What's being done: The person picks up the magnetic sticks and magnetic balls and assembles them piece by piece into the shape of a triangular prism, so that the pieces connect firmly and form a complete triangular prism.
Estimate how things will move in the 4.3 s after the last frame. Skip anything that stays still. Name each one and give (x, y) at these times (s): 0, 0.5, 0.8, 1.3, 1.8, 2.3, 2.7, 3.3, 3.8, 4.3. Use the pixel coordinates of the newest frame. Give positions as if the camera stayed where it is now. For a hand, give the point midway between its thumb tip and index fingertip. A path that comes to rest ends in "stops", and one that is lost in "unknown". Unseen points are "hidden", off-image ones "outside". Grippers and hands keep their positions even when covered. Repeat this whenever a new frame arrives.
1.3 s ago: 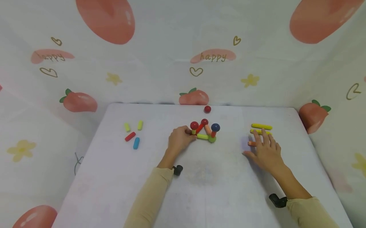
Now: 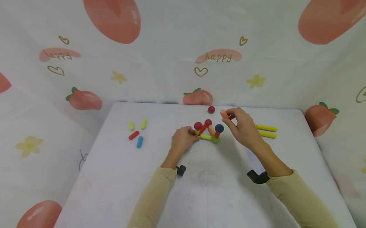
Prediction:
long orange magnetic stick: (226, 117) (209, 124) (208, 129) (209, 131) stops
left hand: (197, 137) (197, 137) (197, 137) (196, 137) (196, 137) (197, 137) (197, 137) (195, 136) (152, 131) (139, 141)
right hand: (223, 118) (206, 123) (206, 130) (206, 132) (204, 132) (213, 136) (213, 139) stops

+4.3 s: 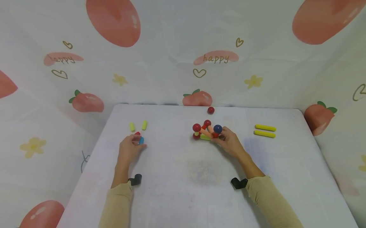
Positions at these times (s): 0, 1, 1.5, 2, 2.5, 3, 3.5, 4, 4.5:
short blue magnetic stick: (141, 141) (204, 122) (208, 127) (208, 128) (205, 129) (206, 128) (202, 130) (210, 123) (212, 125)
left hand: (140, 141) (202, 123) (206, 127) (206, 130) (198, 126) (195, 125) (199, 142) (196, 133) (190, 129)
right hand: (211, 139) (211, 139) (211, 139) (211, 139) (211, 142) (213, 129) (215, 141) (218, 130) (219, 137)

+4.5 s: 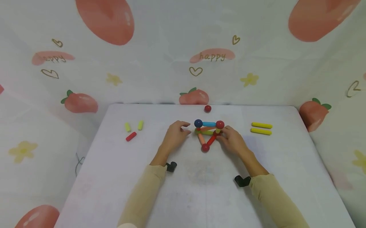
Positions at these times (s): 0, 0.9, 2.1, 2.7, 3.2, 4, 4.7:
magnetic stick and ball structure: (208, 134) (208, 133) (211, 132) (215, 132) (223, 132) (224, 132) (217, 130)
long orange magnetic stick: (208, 129) (207, 128) (212, 129) (215, 129) (226, 129) (226, 129) (219, 125)
short blue magnetic stick: (209, 124) (209, 124) (212, 123) (216, 125) (228, 125) (228, 125) (220, 121)
short red magnetic stick: (131, 136) (130, 136) (198, 137) (204, 139) (213, 139) (214, 139) (208, 137)
red magnetic ball: (208, 109) (208, 109) (208, 109) (208, 109) (208, 109) (208, 108) (197, 114)
left hand: (187, 128) (128, 137) (200, 139) (204, 141) (201, 117) (208, 108) (198, 114)
right hand: (216, 136) (216, 135) (219, 139) (222, 142) (231, 143) (232, 144) (225, 138)

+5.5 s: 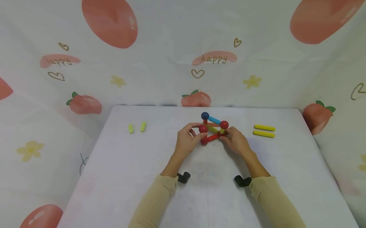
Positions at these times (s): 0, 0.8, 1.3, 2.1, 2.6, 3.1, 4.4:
short blue magnetic stick: (214, 120) (214, 120) (214, 120) (204, 120) stops
short red magnetic stick: (204, 136) (206, 139) (206, 139) (219, 133) stops
red magnetic ball: (204, 129) (206, 134) (206, 133) (220, 128) stops
long yellow magnetic stick: (263, 134) (263, 134) (263, 134) (263, 134) (263, 134) (263, 134) (236, 119)
left hand: (204, 130) (197, 121) (203, 125) (198, 137) stops
right hand: (220, 135) (217, 142) (207, 148) (220, 139) (239, 132) (252, 135) (232, 119)

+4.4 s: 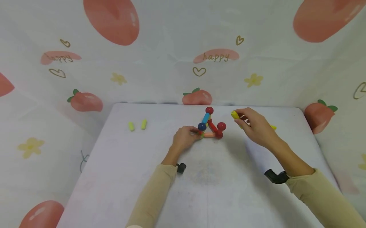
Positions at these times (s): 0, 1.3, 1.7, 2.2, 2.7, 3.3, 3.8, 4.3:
long yellow magnetic stick: (237, 117) (216, 115) (220, 112) (224, 109) (211, 122) (211, 128) stops
right hand: (234, 118) (214, 111) (217, 108) (222, 105) (208, 123) (210, 132) (206, 132) (212, 129)

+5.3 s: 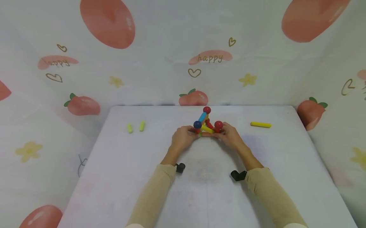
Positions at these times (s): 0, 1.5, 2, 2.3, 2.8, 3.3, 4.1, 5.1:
short blue magnetic stick: (202, 117) (202, 118) (204, 114) (204, 114) (204, 116) (201, 117) (211, 117) (211, 117)
red magnetic ball: (218, 125) (218, 125) (219, 125) (219, 125) (218, 125) (214, 129) (204, 131) (197, 128)
short lime-green magnetic stick: (142, 127) (173, 116) (207, 121) (210, 122) (209, 125) (204, 126) (203, 122) (201, 119)
left hand: (197, 133) (170, 117) (205, 122) (207, 124) (206, 126) (196, 124) (195, 130) (197, 137)
right hand: (212, 133) (212, 134) (212, 134) (212, 132) (211, 133) (210, 139) (216, 131) (246, 120)

